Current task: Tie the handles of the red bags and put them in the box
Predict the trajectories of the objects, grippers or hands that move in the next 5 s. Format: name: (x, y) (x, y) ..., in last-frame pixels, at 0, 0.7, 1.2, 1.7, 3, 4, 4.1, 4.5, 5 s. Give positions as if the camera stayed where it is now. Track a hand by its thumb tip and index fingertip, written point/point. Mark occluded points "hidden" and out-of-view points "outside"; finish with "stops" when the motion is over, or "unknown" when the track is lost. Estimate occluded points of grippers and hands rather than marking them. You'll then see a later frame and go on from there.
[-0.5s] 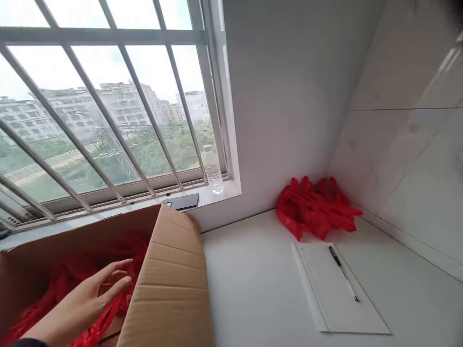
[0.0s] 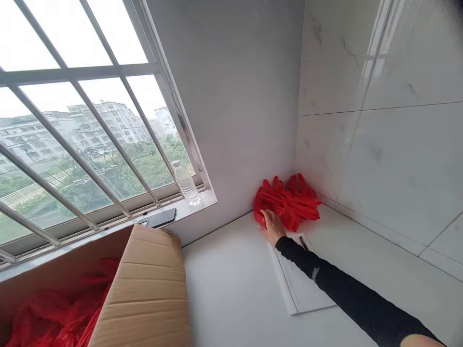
red plastic bag: (268, 206) (268, 289) (261, 278) (264, 288) (274, 292) (286, 296) (286, 292) (286, 299) (287, 299)
right hand: (262, 226)/(260, 213) (281, 275)/(276, 279) (287, 273)/(280, 264) (284, 296)/(278, 286) (296, 272)/(290, 253) (292, 278)/(293, 278) stops

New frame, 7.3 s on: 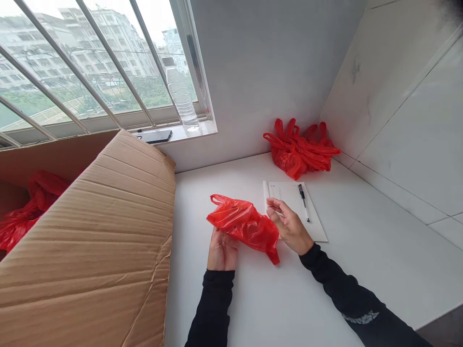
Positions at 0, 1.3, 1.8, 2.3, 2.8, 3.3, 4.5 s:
red plastic bag: (245, 224) (245, 216) (243, 217) (248, 217) (247, 219) (253, 231) (243, 229)
left hand: (227, 224)/(224, 212) (249, 226)/(244, 211) (249, 228)/(241, 215) (244, 226)/(236, 208) (234, 219)/(244, 211) (245, 224)/(245, 213) (225, 219)/(230, 212)
right hand: (268, 210)/(266, 201) (264, 221)/(258, 203) (263, 219)/(257, 208) (267, 215)/(267, 210) (249, 255)/(240, 247) (261, 217)/(258, 210) (258, 227)/(254, 212)

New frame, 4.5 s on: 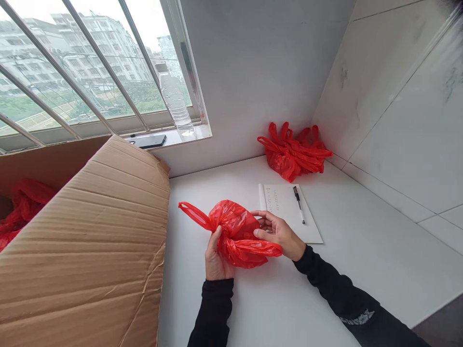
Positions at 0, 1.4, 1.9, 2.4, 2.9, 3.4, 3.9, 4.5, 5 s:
red plastic bag: (239, 234) (249, 240) (250, 239) (249, 239) (250, 240) (249, 239) stops
left hand: (221, 225)/(226, 216) (237, 227)/(241, 222) (233, 225)/(243, 219) (233, 226)/(243, 217) (237, 227)/(241, 223) (231, 224)/(242, 220) (239, 227)/(241, 221) (235, 225)/(243, 220) (239, 228)/(241, 219)
right hand: (254, 231)/(250, 216) (261, 217)/(249, 216) (261, 217)/(254, 211) (258, 224)/(257, 213) (261, 216)/(258, 215) (257, 224)/(257, 212) (260, 218)/(259, 209) stops

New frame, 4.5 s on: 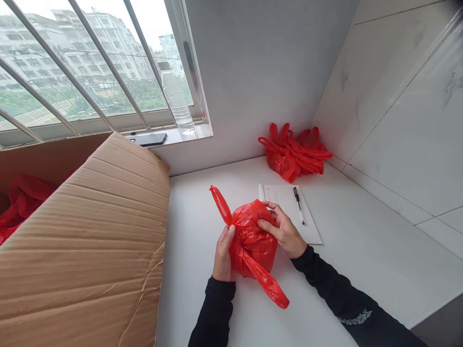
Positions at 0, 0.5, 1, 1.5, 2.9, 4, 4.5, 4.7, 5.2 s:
red plastic bag: (252, 239) (251, 236) (252, 237) (251, 237) (252, 233) (255, 235) (251, 232) (241, 224) (243, 222)
right hand: (260, 220)/(261, 205) (259, 220)/(260, 206) (259, 221)/(261, 204) (259, 220)/(261, 205) (260, 219)/(262, 205) (263, 215)/(269, 202) (265, 213)/(266, 198) (261, 216)/(265, 199) (256, 226)/(256, 207)

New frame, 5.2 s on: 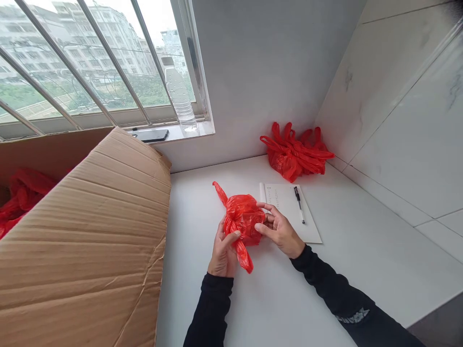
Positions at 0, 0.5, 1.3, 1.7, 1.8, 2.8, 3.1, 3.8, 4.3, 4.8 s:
red plastic bag: (244, 220) (244, 221) (249, 220) (250, 223) (255, 230) (259, 233) (258, 230) (240, 222) (237, 222) (236, 221)
left hand: (237, 229)/(234, 212) (237, 237)/(235, 214) (238, 224)/(238, 216) (240, 226)/(239, 214) (243, 230)/(248, 218) (236, 227)/(238, 218) (249, 234)/(239, 212) (238, 228)/(232, 213) (234, 224)/(231, 216) (233, 224)/(229, 215)
right hand: (257, 224)/(257, 205) (258, 220)/(258, 209) (260, 217)/(259, 209) (259, 221)/(258, 208) (255, 227)/(255, 212) (271, 211)/(266, 209) (272, 209)/(267, 207) (257, 230)/(251, 207) (259, 225)/(251, 208) (259, 222)/(252, 208)

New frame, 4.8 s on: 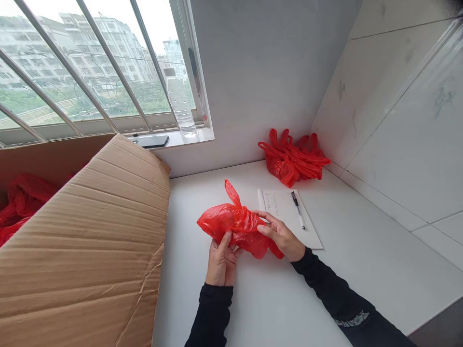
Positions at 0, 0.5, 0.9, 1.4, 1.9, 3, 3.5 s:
left hand: (232, 230)/(228, 221) (240, 235)/(230, 220) (240, 235)/(232, 222) (238, 233)/(232, 223) (237, 235)/(230, 222) (241, 235)/(234, 225) (230, 229)/(234, 219)

